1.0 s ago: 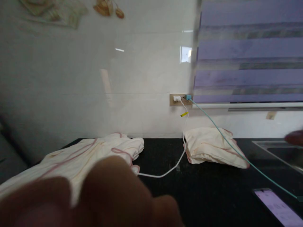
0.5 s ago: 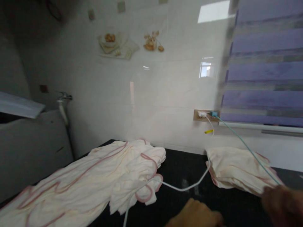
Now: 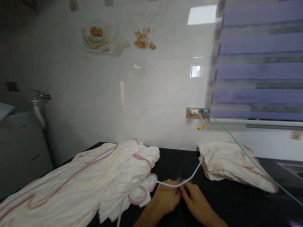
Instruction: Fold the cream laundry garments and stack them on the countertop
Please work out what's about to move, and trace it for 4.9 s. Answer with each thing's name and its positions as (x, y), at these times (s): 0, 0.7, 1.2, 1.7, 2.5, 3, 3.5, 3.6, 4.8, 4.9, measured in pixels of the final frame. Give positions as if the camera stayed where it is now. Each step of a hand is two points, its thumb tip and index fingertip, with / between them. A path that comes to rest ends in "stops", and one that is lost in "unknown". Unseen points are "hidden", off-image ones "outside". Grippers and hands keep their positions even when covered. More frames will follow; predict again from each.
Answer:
cream garment with pink trim: (130, 184) (130, 184) (137, 187) (145, 190) (158, 193) (177, 192) (182, 198) (182, 197) (189, 192) (190, 194)
left hand: (178, 191)/(180, 192) (157, 166)/(154, 159) unknown
right hand: (181, 190)/(176, 191) (181, 194)/(180, 199) (181, 193)/(180, 198) (183, 184)/(182, 190) (189, 198)/(185, 197) (207, 178)/(202, 173) (184, 199)/(184, 170) (187, 196)/(185, 171) unknown

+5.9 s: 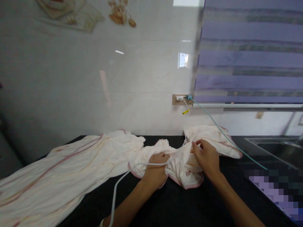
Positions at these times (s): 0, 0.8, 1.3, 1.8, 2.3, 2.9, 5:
cream garment with pink trim: (171, 164) (169, 161) (166, 163) (167, 177) (179, 180) (186, 188) (184, 188)
left hand: (165, 169)/(171, 159) (161, 157)/(164, 146) (173, 165)/(174, 171) (206, 216)/(200, 213) (178, 174)/(177, 170) (193, 183)/(189, 194) (155, 147)/(161, 147)
right hand: (195, 143)/(195, 146) (193, 148)/(190, 147) (188, 147)/(186, 147) (180, 167)/(180, 163) (193, 147)/(196, 148) (194, 148)/(192, 142) (186, 159)/(188, 165)

